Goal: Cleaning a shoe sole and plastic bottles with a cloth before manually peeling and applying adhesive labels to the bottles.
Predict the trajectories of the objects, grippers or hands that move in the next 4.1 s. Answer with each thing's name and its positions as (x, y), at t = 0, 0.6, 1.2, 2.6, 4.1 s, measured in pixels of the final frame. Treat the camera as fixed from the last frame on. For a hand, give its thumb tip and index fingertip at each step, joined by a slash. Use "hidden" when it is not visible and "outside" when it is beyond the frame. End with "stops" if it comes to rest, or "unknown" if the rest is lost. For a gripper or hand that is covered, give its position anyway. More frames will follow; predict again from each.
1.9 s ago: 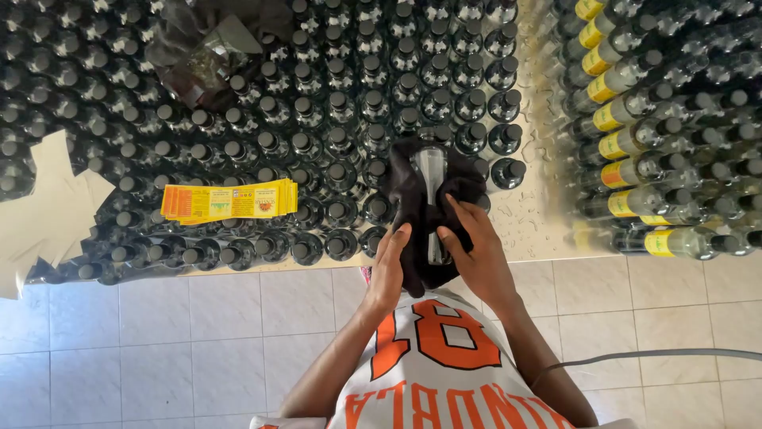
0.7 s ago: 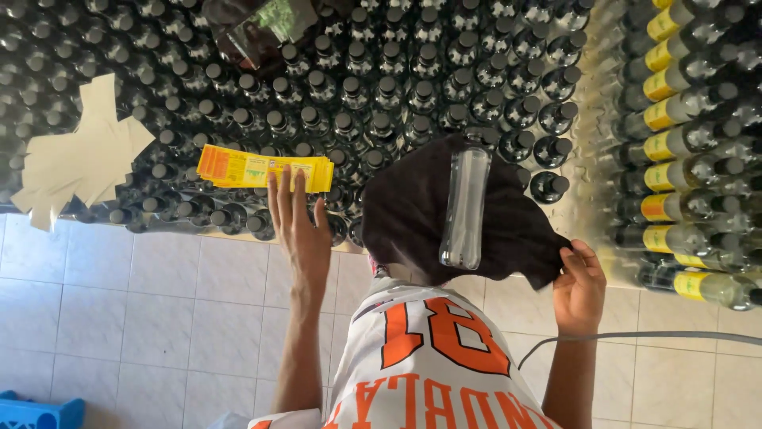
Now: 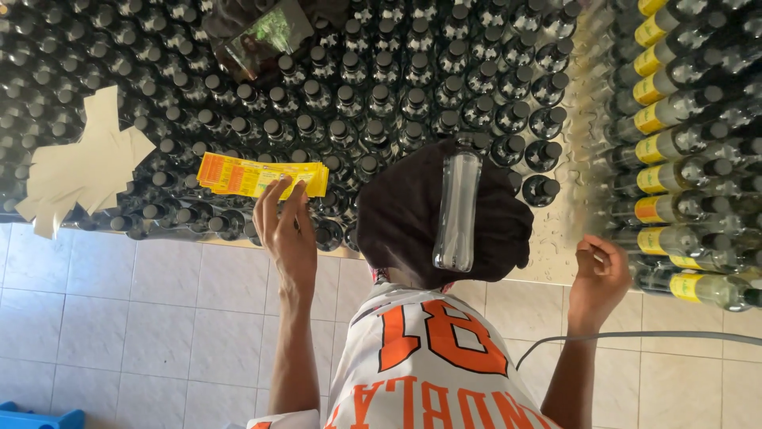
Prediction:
yellow adhesive label: (260, 178) (457, 209) (487, 238) (500, 236) (467, 236)
white label backing strip: hidden (458, 210) (489, 239) (500, 236) (462, 234)
left hand: (306, 198)/(304, 183) (412, 212)/(404, 201) (460, 236)/(458, 221) (465, 234)/(455, 206) (444, 217)/(474, 199)
right hand: (580, 249)/(585, 240) (480, 239)/(495, 223) (462, 240)/(471, 213) (550, 237)/(542, 236) (495, 248)/(476, 230)

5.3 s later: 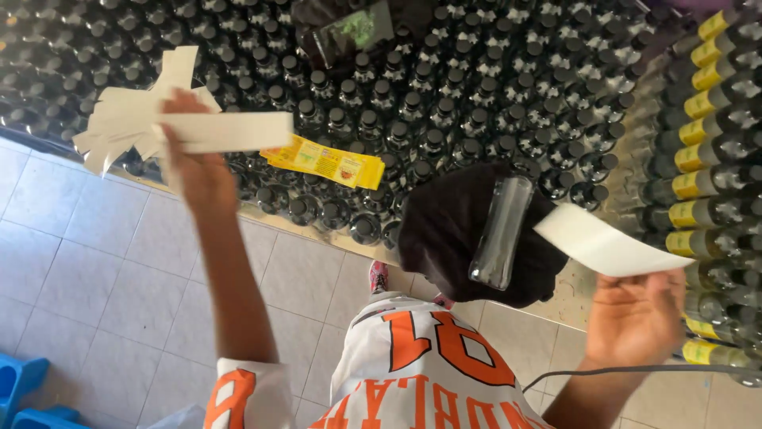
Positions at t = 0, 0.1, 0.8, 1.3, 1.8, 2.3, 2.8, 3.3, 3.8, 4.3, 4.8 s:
clear plastic bottle with black cap: (502, 229) (502, 229) (502, 229) (502, 229) (502, 229) (502, 229) (532, 213) (548, 220) (564, 216) (587, 193) (587, 193)
yellow adhesive label: (610, 247) (632, 254) (641, 277) (575, 250) (517, 244) (509, 280) (457, 274) (458, 276) (483, 269) (527, 266) (550, 254)
white label backing strip: (224, 131) (186, 122) hidden hidden hidden hidden hidden hidden hidden hidden hidden
left hand: (167, 126)/(170, 100) (123, 116)/(121, 89) (212, 173)/(183, 133) (547, 295)/(557, 245) (487, 237)/(487, 214) (477, 263)/(467, 259) (416, 254)/(406, 247) (421, 247)/(413, 240) (452, 243)/(441, 234) (491, 247)/(487, 245) (522, 242)/(509, 244)
right hand: (659, 283)/(662, 256) (673, 286)/(676, 258) (687, 306)/(703, 275) (590, 277)/(585, 262) (510, 302)/(493, 287) (521, 298)/(532, 283) (500, 230)/(562, 205) (524, 238)/(573, 215) (515, 240)/(578, 209) (545, 273)/(544, 287) (570, 260)/(571, 261)

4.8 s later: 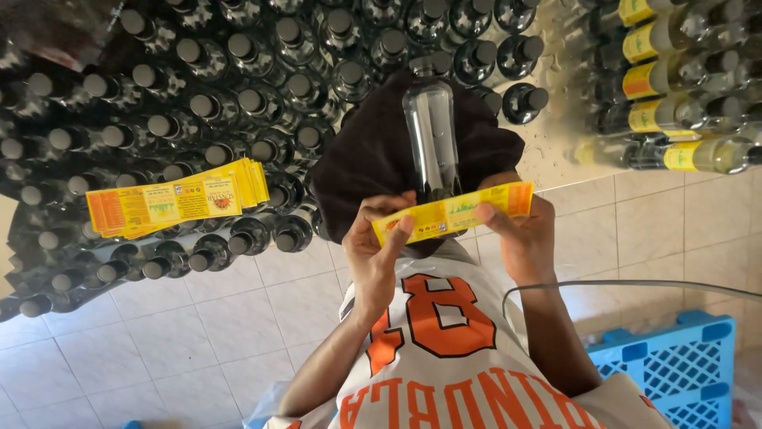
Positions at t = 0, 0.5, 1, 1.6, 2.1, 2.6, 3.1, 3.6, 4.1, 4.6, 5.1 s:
clear plastic bottle with black cap: (432, 141) (432, 141) (432, 141) (432, 141) (432, 141) (432, 141) (432, 141) (418, 182) (468, 284) (500, 331) (472, 319)
yellow adhesive label: (452, 213) (461, 178) (466, 140) (465, 139) (461, 141) (463, 144) (459, 146) (440, 148) (457, 233) (487, 268) (467, 261)
left hand: (413, 223)/(403, 226) (418, 180)/(410, 180) (423, 146)/(417, 139) (421, 145)/(414, 141) (418, 149)/(410, 145) (419, 150)/(410, 147) (415, 149)/(406, 152) (403, 148)/(396, 158) (421, 208)/(402, 215) (438, 253)/(421, 234) (427, 303)/(424, 259)
right hand: (478, 207)/(482, 200) (494, 175)/(497, 167) (495, 135)/(500, 129) (491, 133)/(497, 130) (485, 136)/(493, 130) (487, 139)/(495, 135) (482, 138)/(489, 136) (455, 142)/(466, 143) (489, 255)/(543, 162) (456, 306)/(468, 221) (429, 258)/(456, 208)

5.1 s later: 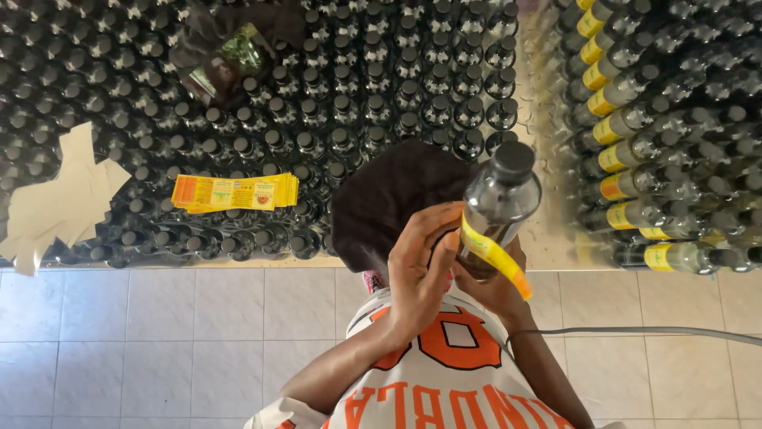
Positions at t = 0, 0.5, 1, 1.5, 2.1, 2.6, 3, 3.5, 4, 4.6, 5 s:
clear plastic bottle with black cap: (493, 214) (465, 222) (452, 231) (453, 229) (442, 232) (429, 228) (431, 221) (441, 214) (443, 212) (445, 213) (467, 204)
yellow adhesive label: (488, 248) (458, 258) (460, 271) (471, 257) (457, 235) (440, 237) (440, 233) (441, 225) (447, 219) (450, 215) (468, 213)
left hand: (459, 237)/(460, 210) (445, 245)/(455, 206) (406, 227)/(447, 201) (406, 228)/(464, 231) (431, 233)/(442, 210) (433, 220)/(447, 197) (454, 234)/(452, 194) (475, 237)/(460, 191) (481, 235)/(468, 191) (478, 222)/(461, 182) (513, 266)/(486, 207)
right hand: (454, 266)/(482, 226) (450, 269)/(490, 228) (441, 282)/(463, 249) (439, 305)/(448, 253) (467, 289)/(460, 242) (440, 292)/(438, 239) (440, 286)/(446, 237) (442, 275)/(464, 223) (444, 262)/(476, 216) (450, 257)/(482, 218) (456, 265)/(508, 205)

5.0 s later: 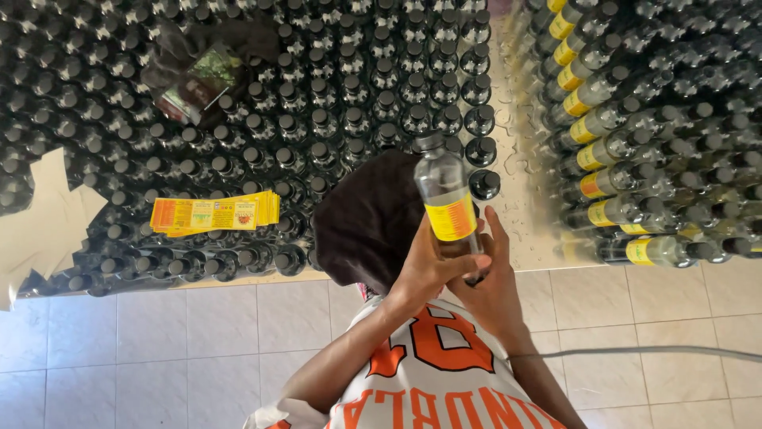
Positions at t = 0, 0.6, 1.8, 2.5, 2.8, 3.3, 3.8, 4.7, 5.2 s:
clear plastic bottle with black cap: (450, 209) (594, 280) (633, 238) stops
black cloth: (379, 219) (379, 219) (379, 219) (379, 219) (379, 219) (403, 222) (413, 220) (422, 220) (436, 212)
yellow adhesive label: (451, 218) (559, 279) (620, 239) stops
clear plastic bottle with black cap: (483, 185) (483, 185) (483, 185) (483, 185) (480, 184) (541, 204) (450, 207) (426, 208) (421, 202)
left hand: (499, 269)/(470, 210) (544, 304)/(570, 255) (548, 278)/(552, 244) (518, 272)/(526, 252) (455, 259)/(459, 244) (339, 234)/(319, 214) (349, 221)/(342, 226) (370, 214)/(359, 186) (441, 245)/(429, 198)
right hand: (445, 270)/(491, 206) (644, 294)/(658, 266) (648, 239)/(655, 235) (582, 205)/(595, 187) (474, 191)/(487, 171) (536, 197)/(557, 177) (439, 132)/(440, 145) (410, 136)/(423, 146) (478, 174)/(485, 165)

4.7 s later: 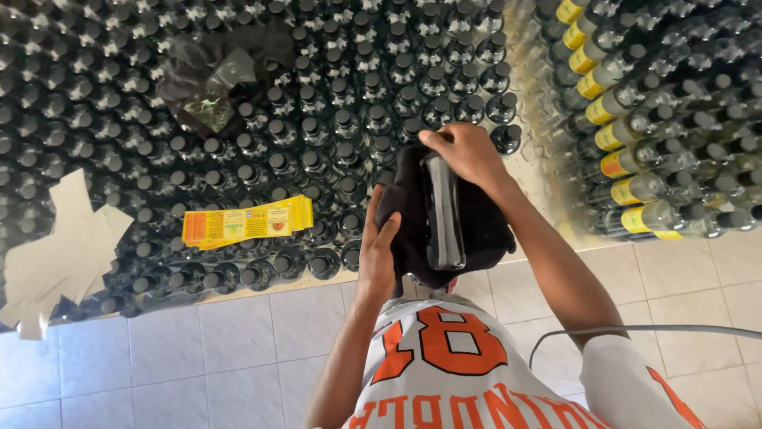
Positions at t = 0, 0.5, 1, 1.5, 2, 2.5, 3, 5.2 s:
black cloth: (438, 217) (455, 207) (465, 217) (427, 221) (441, 220) (440, 222) (423, 225) (423, 226)
left hand: (393, 215)/(379, 188) (466, 241)/(452, 196) (428, 217)/(421, 184) (386, 241)/(375, 238) (446, 238)/(430, 244) (418, 214)/(406, 204) (292, 249)/(271, 231) (254, 240)/(254, 232)
right hand: (427, 135)/(438, 145) (496, 170)/(502, 160) (509, 224)/(512, 229) (424, 255)/(420, 214) (462, 195)/(468, 155) (466, 210)/(463, 202) (525, 229)/(527, 228) unknown

